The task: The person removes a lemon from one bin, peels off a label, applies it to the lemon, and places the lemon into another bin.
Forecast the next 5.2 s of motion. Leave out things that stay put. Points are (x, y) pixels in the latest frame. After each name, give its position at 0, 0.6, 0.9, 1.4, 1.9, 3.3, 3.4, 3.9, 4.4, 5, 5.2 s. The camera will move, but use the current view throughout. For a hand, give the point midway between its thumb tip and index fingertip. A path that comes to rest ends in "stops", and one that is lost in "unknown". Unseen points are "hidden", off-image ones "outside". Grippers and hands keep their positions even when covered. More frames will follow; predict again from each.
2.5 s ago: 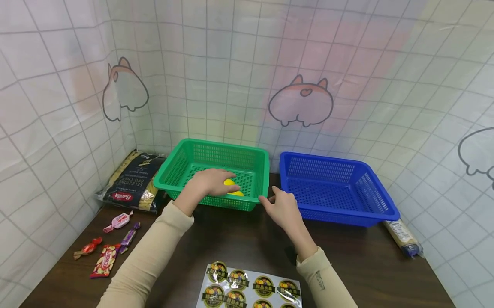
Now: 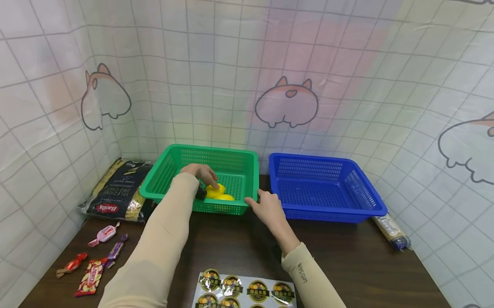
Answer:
yellow lemon: (215, 190) (217, 189) (218, 188) (218, 183) (219, 172) (233, 189) (233, 194) (236, 223) (236, 245) (235, 252) (233, 252)
left hand: (220, 183) (219, 188) (219, 186) (222, 180) (223, 171) (237, 189) (237, 194) (239, 221) (240, 240) (239, 246) (237, 247)

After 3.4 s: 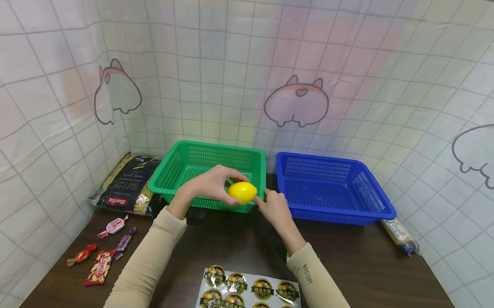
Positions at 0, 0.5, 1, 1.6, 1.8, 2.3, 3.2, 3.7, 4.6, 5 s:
yellow lemon: (242, 192) (244, 221) (244, 242) (242, 248) (240, 249) (239, 246) (237, 242) stops
left hand: (244, 193) (246, 219) (246, 238) (245, 244) (243, 245) (244, 240) (241, 236) stops
right hand: (256, 196) (257, 192) (257, 191) (258, 191) (260, 191) (241, 229) (231, 274) (232, 276) (238, 275) (237, 274)

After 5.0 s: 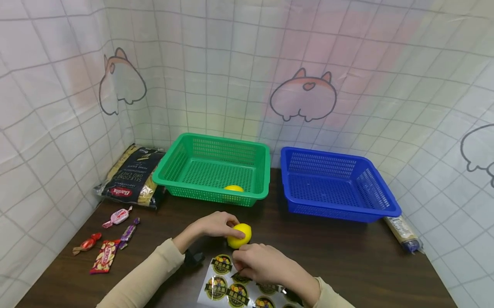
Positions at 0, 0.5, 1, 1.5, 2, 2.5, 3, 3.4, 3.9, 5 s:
round black and gold label: (241, 276) (240, 271) hidden hidden hidden (245, 271) (246, 270) (245, 257) (249, 245) (250, 238)
right hand: (240, 267) (238, 263) (240, 260) (239, 266) (245, 271) (241, 270) (242, 274) (239, 253) (245, 241) (248, 232)

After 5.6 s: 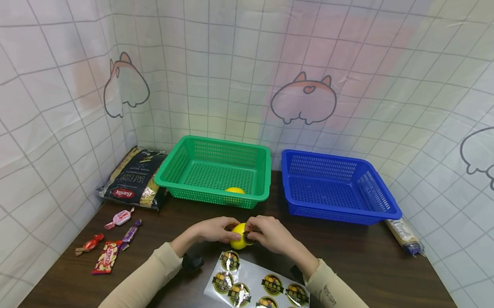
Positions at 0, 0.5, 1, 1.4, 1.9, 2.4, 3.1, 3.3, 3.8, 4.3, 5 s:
yellow lemon: (240, 235) (240, 236) (241, 235) (243, 236) (243, 237) (241, 236) (241, 237) (241, 236) (247, 234) (257, 229) (283, 210)
round black and gold label: (249, 237) (248, 236) (246, 234) (246, 235) (245, 237) (242, 237) (243, 236) (243, 235) (250, 230) (258, 226) (285, 208)
left hand: (242, 230) (243, 231) (242, 230) (243, 229) (246, 228) (244, 227) (243, 226) (242, 226) (247, 223) (254, 220) (266, 210)
right hand: (246, 231) (244, 230) (244, 226) (243, 225) (242, 227) (243, 226) (247, 226) (246, 226) (243, 228) (249, 226) (275, 208)

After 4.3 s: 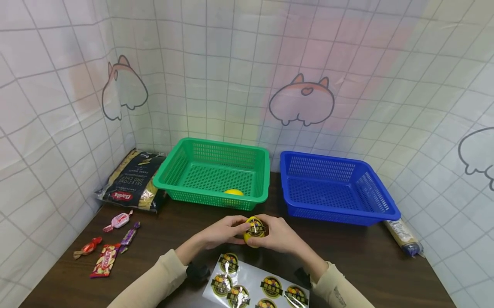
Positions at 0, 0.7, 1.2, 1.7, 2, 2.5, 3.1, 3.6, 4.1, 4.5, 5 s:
yellow lemon: (255, 231) (281, 211) (304, 187) (321, 172) (323, 170) (320, 170) (314, 180) (306, 186) (301, 189) stops
round black and gold label: (257, 228) (283, 210) (306, 185) (320, 168) (322, 167) (316, 168) (311, 175) (308, 178) hidden hidden hidden
left hand: (253, 222) (265, 212) (277, 205) (284, 202) (285, 202) (290, 203) stops
right hand: (248, 227) (273, 210) (296, 186) (312, 170) (315, 168) (312, 169) (306, 177) (307, 179) (301, 183) stops

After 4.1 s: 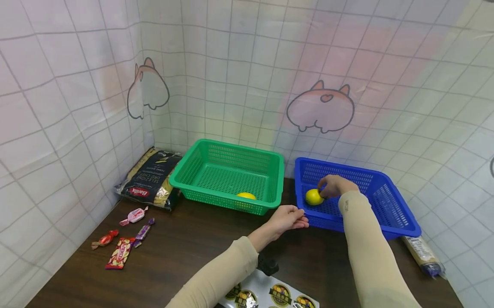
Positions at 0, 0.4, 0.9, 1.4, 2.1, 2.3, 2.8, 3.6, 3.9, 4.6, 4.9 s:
yellow lemon: (315, 197) (312, 196) (314, 199) (322, 204) stops
left hand: (303, 212) (302, 212) (302, 212) (302, 211) (300, 212) (297, 212) (286, 224) (274, 198) (272, 180) (265, 157) (259, 159)
right hand: (315, 190) (313, 190) (315, 187) (314, 182) (297, 194) (294, 197) (291, 208) (277, 190) (273, 197) stops

